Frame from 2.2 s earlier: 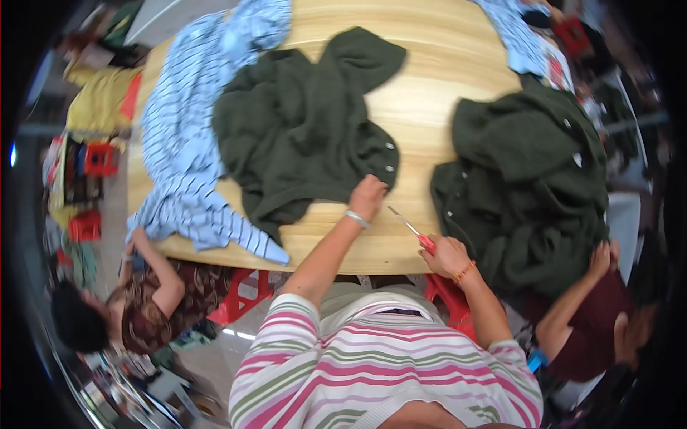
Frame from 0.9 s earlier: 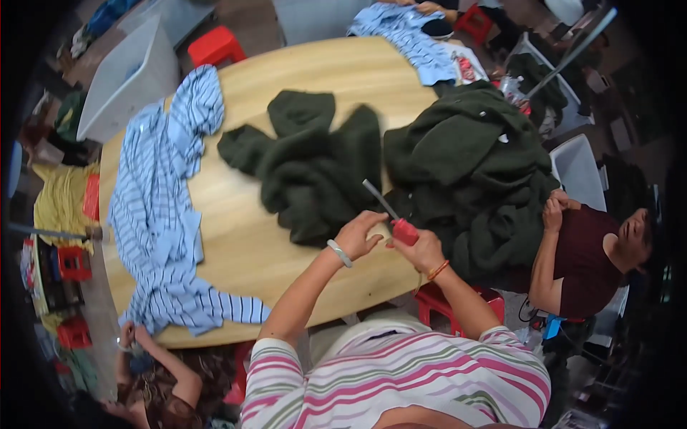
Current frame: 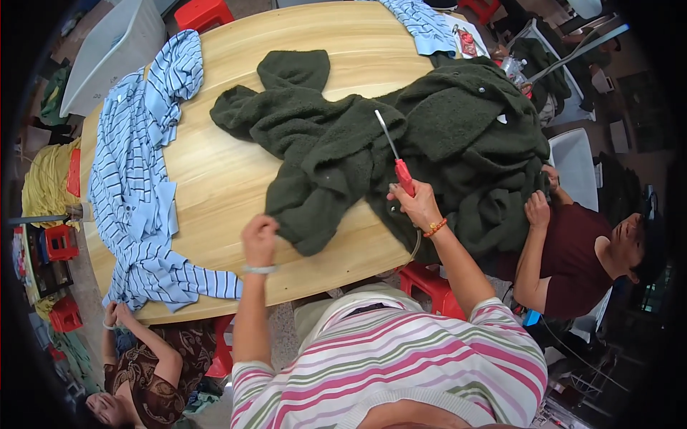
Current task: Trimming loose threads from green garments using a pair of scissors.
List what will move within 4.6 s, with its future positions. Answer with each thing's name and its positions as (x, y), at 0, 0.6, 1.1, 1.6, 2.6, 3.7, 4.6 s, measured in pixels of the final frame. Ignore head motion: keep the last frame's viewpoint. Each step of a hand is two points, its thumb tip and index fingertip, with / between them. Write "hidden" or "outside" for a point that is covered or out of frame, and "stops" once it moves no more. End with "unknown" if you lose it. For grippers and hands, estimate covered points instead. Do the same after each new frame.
red-handled scissors: (399, 163) (382, 190) (400, 196) (370, 214) (372, 222) (371, 231) (352, 244)
left hand: (269, 228)/(275, 228) (316, 196)/(297, 178) (284, 115)/(289, 113) (300, 174)/(298, 170) (320, 203)/(305, 199) (330, 209)/(307, 202) (306, 207)/(305, 203)
right hand: (392, 186)/(393, 192) (385, 208)/(396, 209) (400, 211)/(408, 201) (383, 228)/(381, 217) (382, 240)/(384, 230) (384, 249)/(384, 240) (369, 257)/(369, 252)

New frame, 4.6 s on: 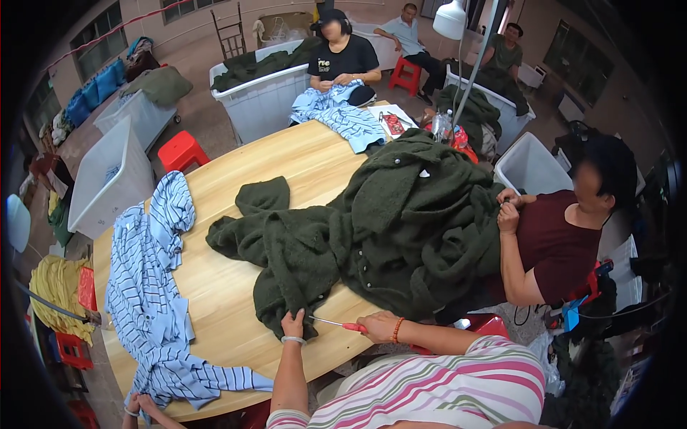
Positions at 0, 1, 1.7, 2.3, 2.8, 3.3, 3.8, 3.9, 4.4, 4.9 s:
red-handled scissors: (345, 325) (346, 321) (338, 315) (335, 304) (323, 300) (322, 304) stops
left hand: (302, 309)/(301, 306) (306, 311)/(304, 309) (304, 309)/(302, 310) (295, 325)/(283, 310) (292, 364)/(273, 345) (293, 360)/(271, 340) unknown
right hand: (363, 332)/(362, 328) (362, 331)/(364, 326) (353, 327)/(356, 322) (345, 317)/(347, 312) (339, 309)/(338, 302) (336, 313)/(337, 303) stops

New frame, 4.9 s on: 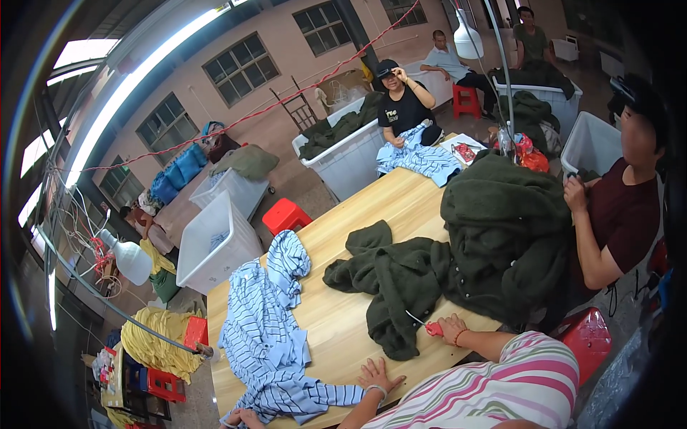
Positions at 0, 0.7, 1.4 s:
dark green knit cardigan: (390, 279) (390, 279) (412, 244)
red-handled scissors: (429, 327) (427, 331) (456, 336)
right hand: (443, 335)/(442, 324) (443, 340)/(441, 328) (467, 347)/(463, 331)

